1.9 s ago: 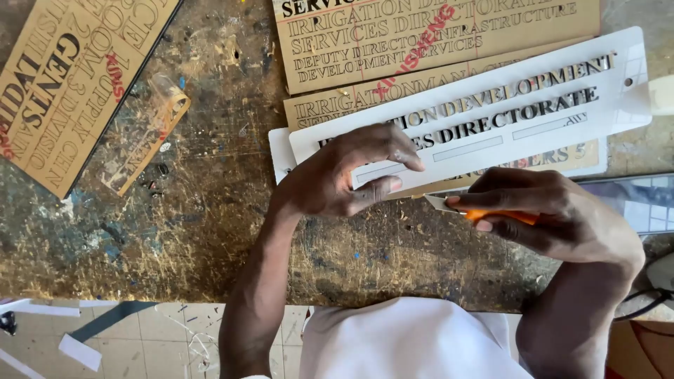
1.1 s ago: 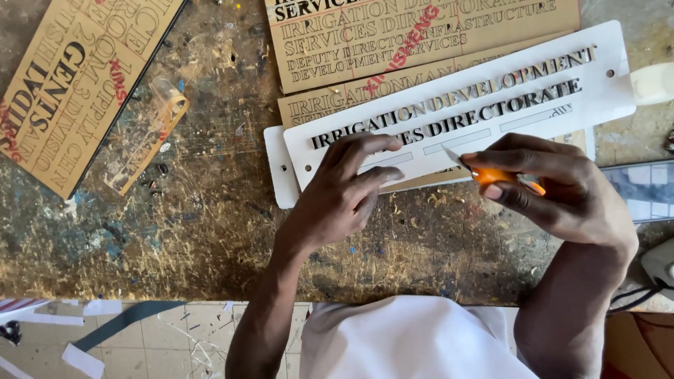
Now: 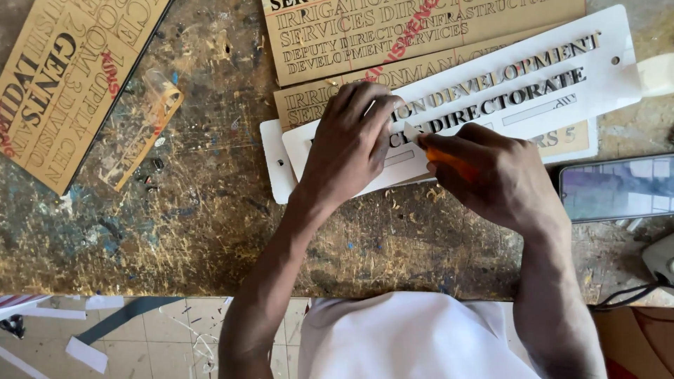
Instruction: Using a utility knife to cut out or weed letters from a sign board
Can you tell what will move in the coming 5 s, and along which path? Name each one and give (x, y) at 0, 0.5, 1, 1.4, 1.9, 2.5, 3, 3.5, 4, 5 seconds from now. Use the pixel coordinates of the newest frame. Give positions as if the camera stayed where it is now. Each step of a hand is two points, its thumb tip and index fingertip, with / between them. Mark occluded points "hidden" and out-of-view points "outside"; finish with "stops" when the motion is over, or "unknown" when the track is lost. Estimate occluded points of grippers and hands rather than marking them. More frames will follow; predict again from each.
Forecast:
orange utility knife: (465, 169) (460, 162) (458, 163) (456, 165) (455, 170) (462, 169) (461, 166) (480, 137) (478, 138) (472, 143)
left hand: (387, 125)/(395, 101) (401, 121)/(400, 104) (398, 135)/(407, 105) (401, 127)/(406, 105) (395, 114)/(397, 100) (398, 121)/(395, 108) (393, 123)/(395, 114) (393, 133)/(398, 115) (392, 135)/(398, 117) (388, 133)/(393, 120)
right hand: (434, 169)/(421, 136) (431, 163)/(421, 127) (431, 165)/(420, 127) (430, 158)/(420, 123) (428, 169)/(415, 134) (432, 169)/(418, 136) (434, 168)/(418, 133) (457, 152)/(417, 119) stops

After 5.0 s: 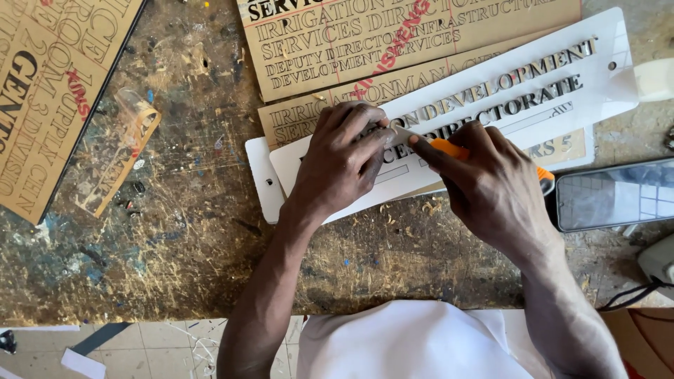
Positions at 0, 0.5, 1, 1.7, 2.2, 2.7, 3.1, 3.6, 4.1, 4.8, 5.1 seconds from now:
orange utility knife: (471, 158) (472, 159) (473, 159) (473, 160) (470, 154) (465, 154) (474, 155) (466, 179) (458, 177) (462, 184) (466, 179)
left hand: (382, 147)/(388, 134) (387, 148)/(394, 130) (388, 139)/(391, 133) (387, 143)/(393, 131) (383, 141)/(394, 117) (381, 131)/(376, 81) (380, 135)/(384, 89) (388, 142)/(396, 104) (390, 144)/(398, 119) (390, 138)/(396, 108) (393, 137)/(402, 117)
right hand: (452, 166)/(412, 134) (449, 166)/(411, 135) (448, 171)/(420, 138) (449, 172)/(413, 140) (439, 166)/(418, 132) (435, 164)/(413, 133) (450, 162)/(449, 117) (436, 186)/(419, 146) (428, 184)/(411, 146) (437, 157)/(429, 128) (437, 185)/(423, 142)

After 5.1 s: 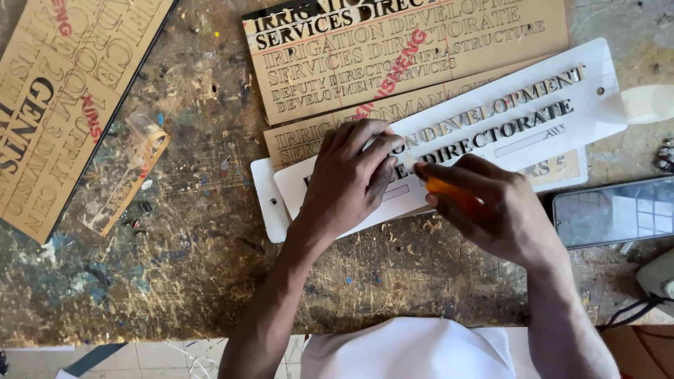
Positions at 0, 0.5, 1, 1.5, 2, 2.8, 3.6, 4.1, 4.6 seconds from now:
orange utility knife: (463, 199) (466, 194) (477, 176) (501, 165) (490, 173) stops
left hand: (392, 159)/(400, 140) (399, 153)/(398, 129) (396, 157)/(407, 128) (417, 148)/(413, 138) (408, 146)/(408, 139) (408, 145)/(409, 140) (409, 158)/(411, 149) (400, 151)/(414, 140) (400, 151)/(411, 141)
right hand: (436, 205)/(422, 164) (443, 192)/(427, 158) (459, 172)/(439, 141) (478, 167)/(457, 136) (460, 181)/(441, 153) (461, 181)/(438, 152) (458, 178)/(438, 152) stops

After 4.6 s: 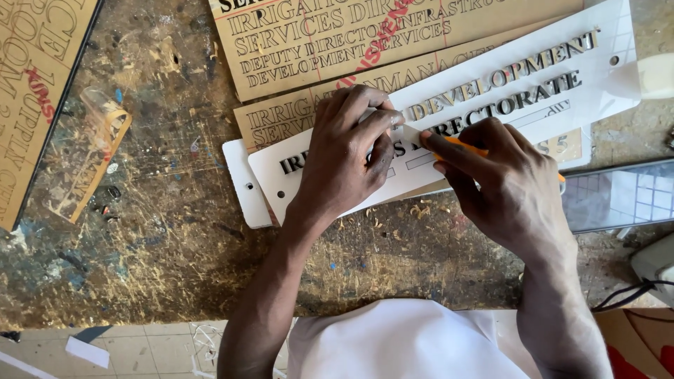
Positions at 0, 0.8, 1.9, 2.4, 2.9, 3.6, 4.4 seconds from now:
orange utility knife: (480, 155) (471, 159) (491, 177) (507, 168) (503, 169) (486, 175) (479, 177)
left hand: (384, 133)/(396, 121) (374, 131)/(383, 133) (391, 134)/(388, 131) (315, 80)/(309, 36) (296, 83)/(289, 45) (397, 126)/(400, 103) (393, 143)/(410, 105)
right hand: (444, 163)/(425, 134) (439, 168)/(416, 140) (468, 175)/(440, 147) (469, 165)/(456, 128) (466, 163)/(453, 127) (455, 169)/(440, 137) (451, 167)/(438, 135)

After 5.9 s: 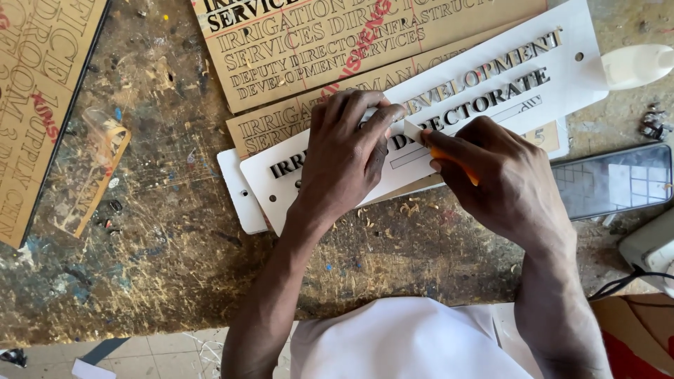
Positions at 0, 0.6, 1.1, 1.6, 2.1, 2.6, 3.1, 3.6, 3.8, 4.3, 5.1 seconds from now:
orange utility knife: (465, 171) (467, 167) (465, 178) (466, 187) (445, 193) (445, 192) (444, 192) (436, 193) stops
left hand: (386, 134)/(397, 106) (385, 139)/(402, 105) (390, 135)/(385, 128) (386, 132)/(387, 117) (386, 137)/(392, 118) stops
right hand: (438, 164)/(423, 131) (436, 155)/(424, 123) (438, 173)/(417, 146) (444, 162)/(429, 130) (440, 161)/(423, 127) (440, 162)/(422, 125) (439, 163)/(423, 121) (437, 167)/(420, 124) stops

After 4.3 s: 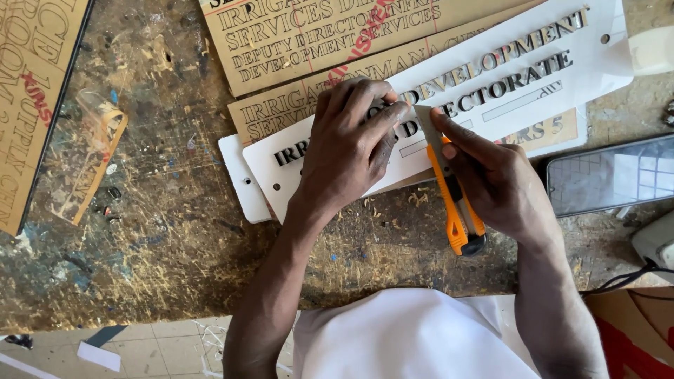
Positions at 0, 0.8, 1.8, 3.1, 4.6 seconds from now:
orange utility knife: (449, 182) (445, 181) (448, 183) (441, 189) (502, 124)
left hand: (394, 124)/(403, 104) (392, 130)/(407, 102) (393, 126)/(404, 102) (394, 111)/(381, 64) (330, 73)/(322, 26)
right hand: (451, 154)/(436, 113) (447, 155)/(434, 112) (448, 152)/(433, 111) (442, 162)/(425, 116) (475, 138)/(517, 60)

